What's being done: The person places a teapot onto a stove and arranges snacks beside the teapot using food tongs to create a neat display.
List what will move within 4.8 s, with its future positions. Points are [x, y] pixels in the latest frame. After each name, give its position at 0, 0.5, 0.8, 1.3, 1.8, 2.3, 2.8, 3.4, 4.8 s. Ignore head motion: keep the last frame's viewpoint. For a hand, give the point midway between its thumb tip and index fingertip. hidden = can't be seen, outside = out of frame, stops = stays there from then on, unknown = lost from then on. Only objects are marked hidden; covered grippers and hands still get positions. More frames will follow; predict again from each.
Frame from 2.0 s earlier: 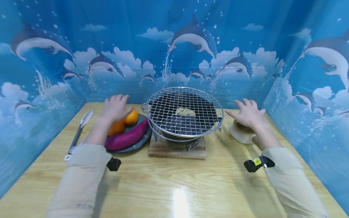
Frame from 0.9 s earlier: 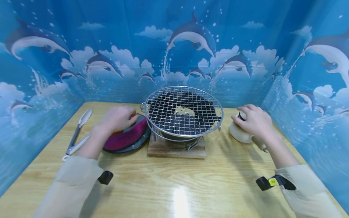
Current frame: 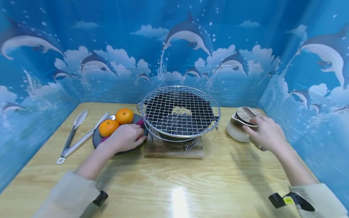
ceramic teapot with wooden lid: [240, 125] [240, 125] [240, 125] [240, 125] [240, 125] [246, 125] stops
left hand: [142, 139] [147, 146] [149, 149] [150, 152] [151, 153] stops
right hand: [246, 125] [253, 130] [254, 132] [258, 136] [257, 142] [255, 142] [257, 143] [256, 142] [256, 139]

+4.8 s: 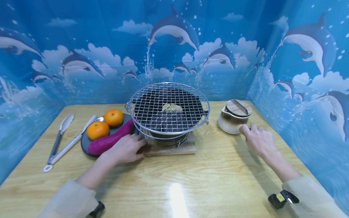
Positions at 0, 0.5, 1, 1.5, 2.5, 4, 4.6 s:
ceramic teapot with wooden lid: [234, 118] [234, 118] [234, 117] [234, 118] [233, 117] [234, 94] [231, 85]
right hand: [245, 131] [246, 130] [246, 132] [246, 132] [245, 129] [254, 109] [253, 102]

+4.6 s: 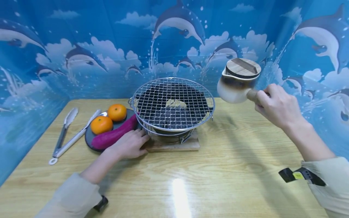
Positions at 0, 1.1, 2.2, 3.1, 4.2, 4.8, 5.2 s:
ceramic teapot with wooden lid: [238, 82] [224, 73] [205, 72] [200, 76] [198, 77] stops
right hand: [261, 99] [249, 91] [232, 90] [227, 91] [224, 91] stops

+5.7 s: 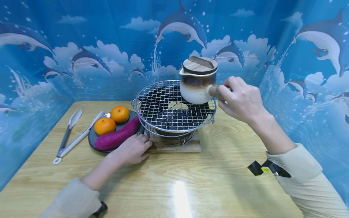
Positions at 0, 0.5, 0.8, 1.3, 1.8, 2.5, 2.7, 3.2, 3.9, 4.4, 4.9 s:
left hand: [149, 150] [149, 150] [149, 151] [149, 150] [150, 150] [147, 152] [145, 150] [130, 139] [94, 119] [79, 122] [73, 124]
right hand: [223, 94] [220, 92] [219, 92] [220, 94] [240, 101] [213, 137] [206, 143] [194, 154] [193, 157] stops

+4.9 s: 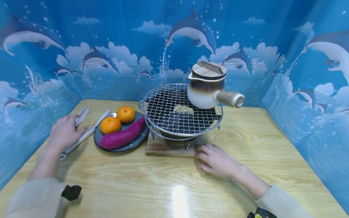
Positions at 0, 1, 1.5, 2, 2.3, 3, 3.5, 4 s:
metal food tongs: [85, 133] [85, 133] [85, 133] [82, 131] [83, 130] [83, 131] [76, 133] [77, 132]
left hand: [81, 121] [83, 128] [85, 130] [86, 130] [86, 131] [84, 133] stops

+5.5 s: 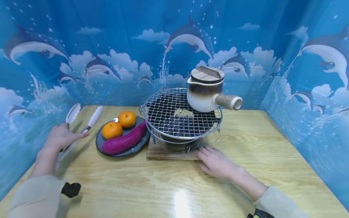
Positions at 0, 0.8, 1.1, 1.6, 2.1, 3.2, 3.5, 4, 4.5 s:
metal food tongs: [75, 130] [84, 126] [89, 126] [97, 125] [102, 124] [106, 126] [105, 127] [105, 127] [103, 124]
left hand: [76, 129] [88, 127] [93, 127] [101, 127] [106, 127] [111, 132] [110, 132] [110, 133] [107, 127]

